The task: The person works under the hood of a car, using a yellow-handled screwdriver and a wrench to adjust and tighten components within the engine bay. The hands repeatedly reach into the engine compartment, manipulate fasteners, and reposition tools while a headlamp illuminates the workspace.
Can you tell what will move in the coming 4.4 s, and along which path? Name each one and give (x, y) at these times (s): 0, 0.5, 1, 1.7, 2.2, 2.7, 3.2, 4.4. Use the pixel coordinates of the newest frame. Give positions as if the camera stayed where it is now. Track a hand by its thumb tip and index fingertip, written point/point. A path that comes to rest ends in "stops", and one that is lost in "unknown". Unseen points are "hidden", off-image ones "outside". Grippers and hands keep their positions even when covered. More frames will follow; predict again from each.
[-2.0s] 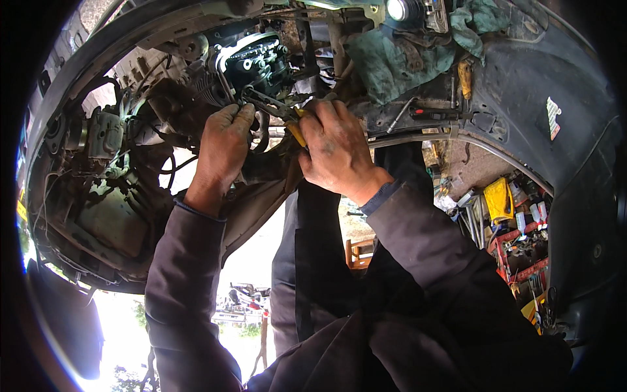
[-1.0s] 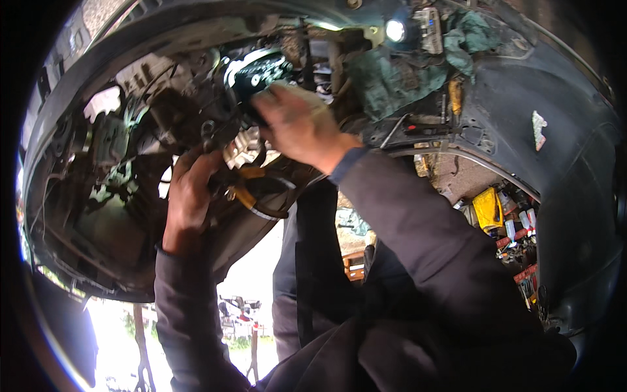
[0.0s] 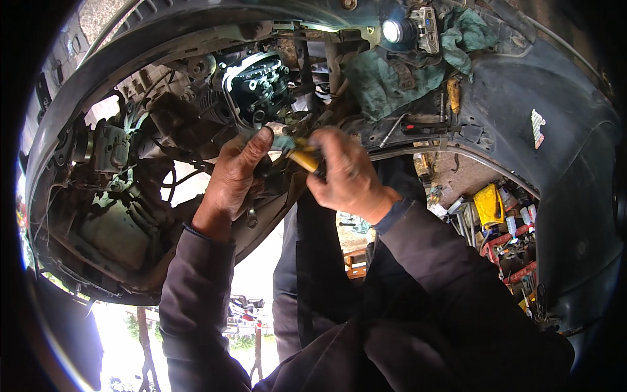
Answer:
yellow-handled needle-nose pliers: (292, 149) (313, 132) (294, 123) (296, 126) (291, 133) (291, 136) (344, 135) (422, 93)
silver offset ring wrench: (251, 201) (250, 124) (247, 125) (249, 123) (249, 122) (247, 122) (247, 124) (232, 147)
left hand: (262, 128)/(269, 149) (252, 132)/(258, 147) (255, 125)/(265, 134) (257, 124)/(270, 128) (255, 124)/(262, 135) (251, 129)/(248, 137) (253, 129)/(251, 141) (238, 148)/(247, 153)
right hand: (312, 171)/(314, 141) (330, 164)/(331, 147) (322, 155)/(315, 132) (314, 144)/(314, 139) (310, 154)/(309, 144) (311, 161)/(308, 147) (350, 165)/(352, 143) (253, 113)/(252, 108)

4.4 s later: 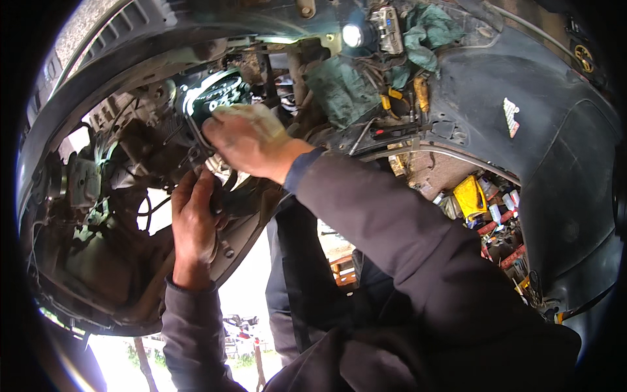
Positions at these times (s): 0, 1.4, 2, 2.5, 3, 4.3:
silver offset ring wrench: (199, 171) (209, 152) (161, 177) (178, 178) (202, 162) (207, 145)
left hand: (205, 171)/(215, 175) (206, 174)/(203, 164) (182, 194)/(182, 177) (202, 200)/(202, 175) (208, 171)/(218, 173) (214, 148)/(221, 164)
right hand: (218, 134)/(216, 128) (261, 150)/(260, 141) (222, 139)/(223, 132) (216, 142)/(213, 134) (227, 136)/(230, 125) (380, 107)/(387, 89)

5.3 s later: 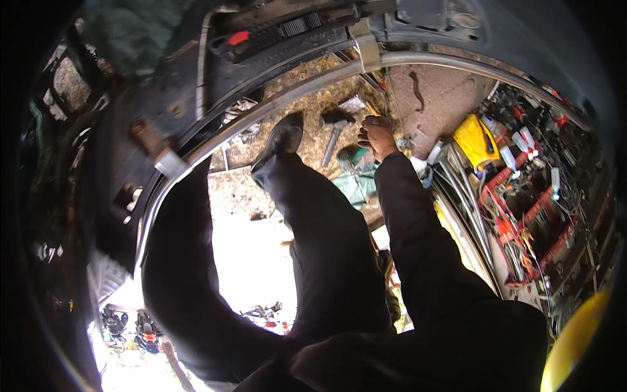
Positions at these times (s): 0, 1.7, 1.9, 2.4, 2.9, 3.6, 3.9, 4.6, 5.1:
yellow-handled needle-nose pliers: outside outside outside outside outside hidden (43, 200) (45, 210) (42, 220)
silver offset ring wrench: hidden (37, 181) (36, 184) (32, 198) (29, 201) (35, 192) (37, 191) (38, 187) (40, 185)
pliers with black-and-yellow patterned grips: (371, 110) hidden (42, 216) outside outside outside stops
left hand: (36, 202)/(52, 194) (34, 194)/(50, 190) (34, 192)/(52, 193) (32, 201)/(47, 217) (30, 205)/(44, 221) (33, 201)/(52, 207) (34, 199)/(53, 199) stops

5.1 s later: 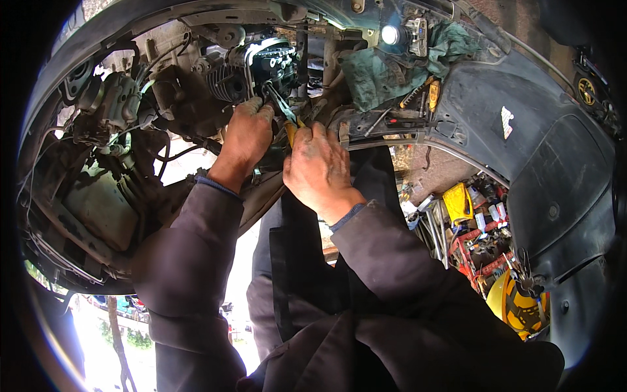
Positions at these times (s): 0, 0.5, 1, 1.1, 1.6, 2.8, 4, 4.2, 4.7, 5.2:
yellow-handled needle-nose pliers: (293, 122) (289, 123) (288, 124) (287, 125) (286, 127) (284, 120) (401, 95) stops
silver offset ring wrench: (265, 98) (266, 98) (265, 97) (265, 97) (263, 95) (260, 96) (235, 124) (236, 123) (271, 115) (252, 103)
left hand: (268, 105)/(269, 113) (267, 109)/(268, 111) (267, 108)/(268, 113) (267, 107)/(269, 111) (269, 94)/(269, 112) (268, 109)/(263, 109) (250, 119)/(253, 115) (251, 121)/(253, 116) (260, 113)/(269, 125) (257, 104)/(262, 120)
right hand: (296, 155)/(303, 142) (291, 157)/(299, 144) (291, 157)/(299, 141) (292, 158)/(298, 142) (291, 161)/(298, 146) (287, 163)/(295, 144) (260, 97)/(258, 92) (258, 100)/(260, 92) (283, 106)/(290, 103) (286, 111)/(289, 109)

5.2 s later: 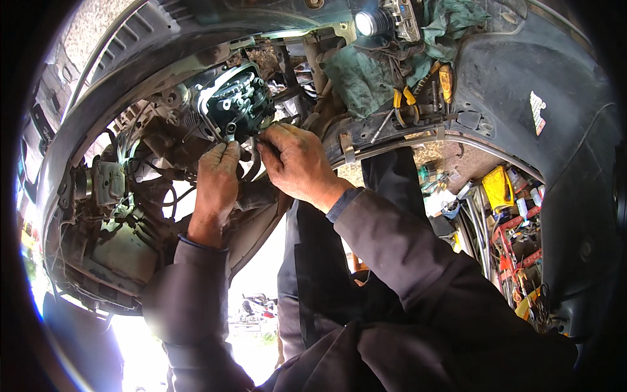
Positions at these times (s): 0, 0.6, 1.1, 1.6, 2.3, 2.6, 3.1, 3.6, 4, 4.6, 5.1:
yellow-handled needle-nose pliers: (402, 94) (402, 94) (402, 94) (402, 94) (396, 115) (339, 103) (314, 100) (309, 102) (312, 100) (311, 101) (309, 94)
silver offset ring wrench: (230, 141) (230, 151) (197, 177) (217, 173) (286, 101) (284, 101) (292, 134) (285, 132) (286, 127) (272, 119) (279, 117)
left hand: (235, 141)/(245, 155) (239, 169)/(238, 159) (221, 183)/(220, 171) (239, 181)/(235, 182) (296, 101)/(308, 98) (293, 97)/(302, 101) (277, 110)/(284, 109) (270, 112)/(275, 116) (274, 106)/(278, 110) (262, 104)/(276, 99) (272, 110)/(283, 109)
right hand: (262, 145)/(266, 142) (266, 140)/(270, 133) (232, 137)/(233, 131) (243, 138)/(246, 134) (391, 123)/(399, 106) (343, 120)/(343, 102) (327, 119)/(322, 111) (330, 121)/(330, 120) (331, 122)/(332, 122) (327, 125)/(326, 124) (322, 117)/(319, 122)

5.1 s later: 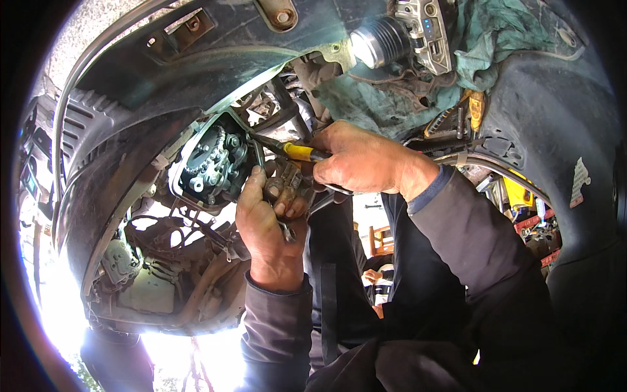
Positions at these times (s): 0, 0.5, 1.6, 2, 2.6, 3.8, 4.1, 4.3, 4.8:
yellow-handled needle-nose pliers: (295, 151) (284, 145) (279, 148) (294, 157) (300, 148) (410, 122) stops
silver offset ring wrench: (265, 174) (266, 181) (267, 180) (266, 179) (261, 181) (292, 221) (284, 220) (282, 218) (268, 188)
left hand: (255, 166)/(268, 164) (257, 167)/(269, 171) (257, 166)/(273, 158) (259, 168)/(271, 168) (250, 168)/(266, 160) (296, 237)/(303, 223) (287, 234)/(295, 224) (283, 227)/(290, 221) (264, 163)/(265, 181)
right hand: (315, 173)/(314, 172) (302, 169)/(309, 177) (298, 178)/(315, 175) (318, 180)/(306, 162) (331, 167)/(316, 152) (257, 134)/(258, 137) (271, 142)/(272, 140) (272, 130)/(276, 133) (266, 146)/(262, 138)

